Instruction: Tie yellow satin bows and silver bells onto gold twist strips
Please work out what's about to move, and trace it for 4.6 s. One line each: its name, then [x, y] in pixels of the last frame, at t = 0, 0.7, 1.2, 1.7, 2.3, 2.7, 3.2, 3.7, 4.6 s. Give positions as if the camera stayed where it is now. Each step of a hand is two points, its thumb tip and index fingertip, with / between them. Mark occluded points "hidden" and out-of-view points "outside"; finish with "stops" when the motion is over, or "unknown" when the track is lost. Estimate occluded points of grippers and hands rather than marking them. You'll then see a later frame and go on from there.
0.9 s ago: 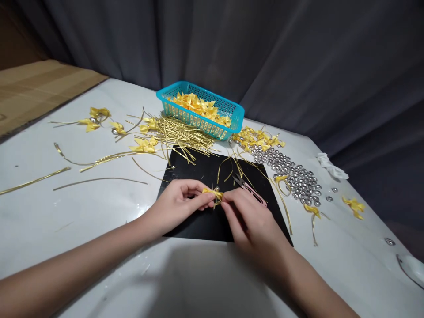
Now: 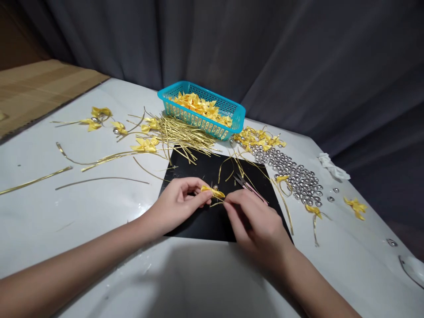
yellow satin bow with silver bell and gold twist strip: [214, 193] [218, 215] [217, 217] [219, 216] [219, 217] [220, 215] [215, 202] [214, 198] [214, 197]
left hand: [217, 193]/[213, 201] [221, 214]/[212, 225] [219, 217]/[211, 228] [222, 216]/[215, 225] [222, 217]/[213, 227] [224, 215]/[217, 224] [221, 203]/[218, 211] [221, 201]/[218, 208] [219, 200]/[216, 205]
right hand: [229, 204]/[222, 206] [222, 203]/[224, 211] [219, 206]/[224, 211] [216, 206]/[227, 208] [216, 204]/[223, 208] [217, 203]/[225, 206] [225, 206]/[221, 213] [224, 207]/[215, 210] [214, 216]/[208, 212]

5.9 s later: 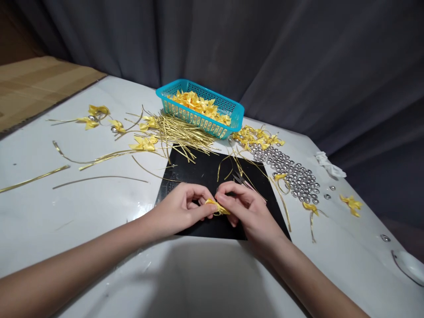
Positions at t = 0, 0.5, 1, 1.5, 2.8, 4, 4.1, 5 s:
yellow satin bow with silver bell and gold twist strip: [217, 207] [218, 206] [217, 205] [216, 204] [220, 214] [219, 212] [219, 212] [219, 198]
left hand: [225, 209]/[215, 214] [224, 207]/[214, 213] [222, 206]/[213, 213] [221, 204]/[214, 211] [223, 212]/[216, 222] [222, 208]/[210, 216] [222, 208]/[210, 215] [218, 192]/[218, 212]
right hand: [215, 193]/[216, 200] [228, 180]/[229, 183] [237, 176]/[236, 175] [237, 180]/[237, 176] [244, 176]/[251, 179] [261, 173]/[279, 179] [262, 173]/[280, 177] [264, 168]/[275, 172]

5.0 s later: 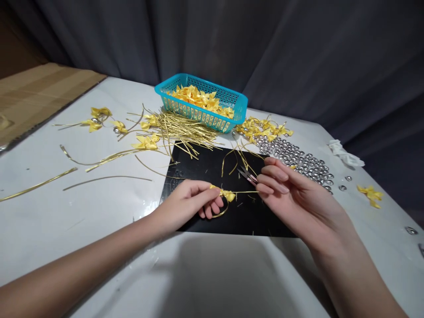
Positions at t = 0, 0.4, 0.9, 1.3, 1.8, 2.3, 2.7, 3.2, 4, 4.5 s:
yellow satin bow with silver bell and gold twist strip: [224, 193] [225, 194] [221, 186] [223, 189] [223, 189] [220, 187] [220, 185] [222, 185] [221, 185] [219, 183]
left hand: [223, 188]/[223, 208] [226, 191]/[226, 211] [223, 187]/[226, 198] [223, 189]/[227, 199] [223, 190]/[228, 198] [225, 192]/[221, 202] [221, 181]/[223, 194] [222, 187]/[220, 198] [224, 187]/[221, 196] [221, 185]/[219, 192]
right hand: [271, 161]/[283, 164] [287, 151]/[292, 156] [277, 165]/[274, 163] [283, 166]/[279, 165] [265, 174]/[261, 171] [221, 194]/[223, 197] [242, 185]/[241, 189] [224, 197]/[224, 202] [222, 200]/[219, 201] [212, 199]/[216, 201]

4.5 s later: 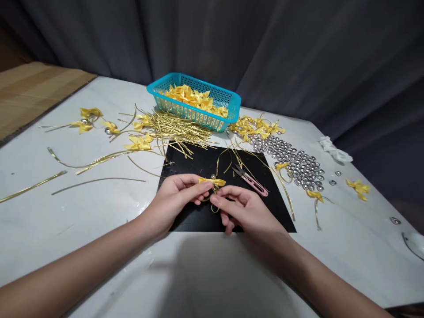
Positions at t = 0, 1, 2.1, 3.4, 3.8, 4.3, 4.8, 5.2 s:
yellow satin bow with silver bell and gold twist strip: [213, 182] [212, 196] [215, 187] [223, 214] [224, 215] [217, 192] [215, 187] [216, 188]
left hand: [215, 184]/[213, 191] [219, 197]/[212, 207] [219, 187]/[211, 198] [226, 212]/[211, 224] [228, 215]/[219, 223] [223, 194]/[218, 201] [219, 188]/[213, 197] [219, 189]/[214, 197]
right hand: [206, 198]/[211, 200] [223, 200]/[219, 202] [223, 193]/[222, 198] [216, 205]/[220, 211] [217, 211]/[227, 210] [217, 211]/[215, 213] [230, 191]/[235, 194] [223, 202]/[227, 203]

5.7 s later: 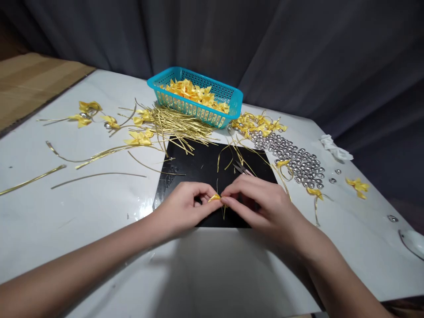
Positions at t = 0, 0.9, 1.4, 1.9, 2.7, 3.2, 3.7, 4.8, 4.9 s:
yellow satin bow with silver bell and gold twist strip: [216, 198] [225, 210] [226, 207] [226, 209] [225, 203] [219, 191] [216, 184] [217, 180] [218, 180]
left hand: [227, 201]/[216, 212] [229, 211]/[216, 222] [232, 207]/[220, 217] [230, 211]/[216, 219] [229, 205]/[221, 212] [226, 195]/[221, 203] [223, 187]/[216, 194] stops
right hand: [226, 199]/[224, 203] [215, 203]/[225, 205] [217, 199]/[226, 201] [215, 200]/[223, 204] [221, 200]/[230, 201] [231, 197]/[227, 201] [227, 191]/[223, 196] [209, 193]/[210, 201] [210, 192]/[213, 202]

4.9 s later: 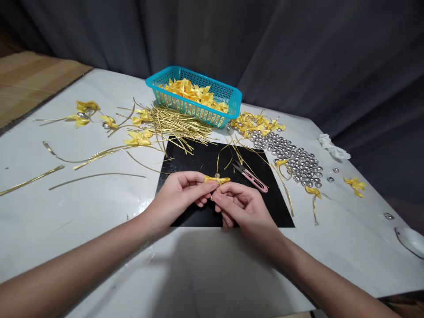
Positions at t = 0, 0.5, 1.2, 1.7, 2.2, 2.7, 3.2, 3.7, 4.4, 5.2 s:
yellow satin bow with silver bell and gold twist strip: [217, 179] [216, 180] [214, 181] [213, 179] [208, 169] [210, 172] [220, 185] [217, 180] [217, 185] [214, 178]
left hand: [222, 184]/[215, 195] [221, 180]/[213, 195] [217, 181]/[208, 194] [215, 179]/[208, 193] [210, 170]/[206, 182] [211, 172]/[207, 184] [224, 187]/[215, 197] [222, 181]/[216, 191] [225, 189]/[219, 201] [216, 176]/[213, 188]
right hand: [210, 192]/[212, 201] [208, 193]/[211, 198] [224, 185]/[223, 189] [215, 190]/[213, 194] [216, 192]/[213, 199] [266, 178]/[260, 183] [249, 191]/[241, 187] [269, 181]/[258, 206] [216, 180]/[206, 187] [217, 186]/[214, 203]

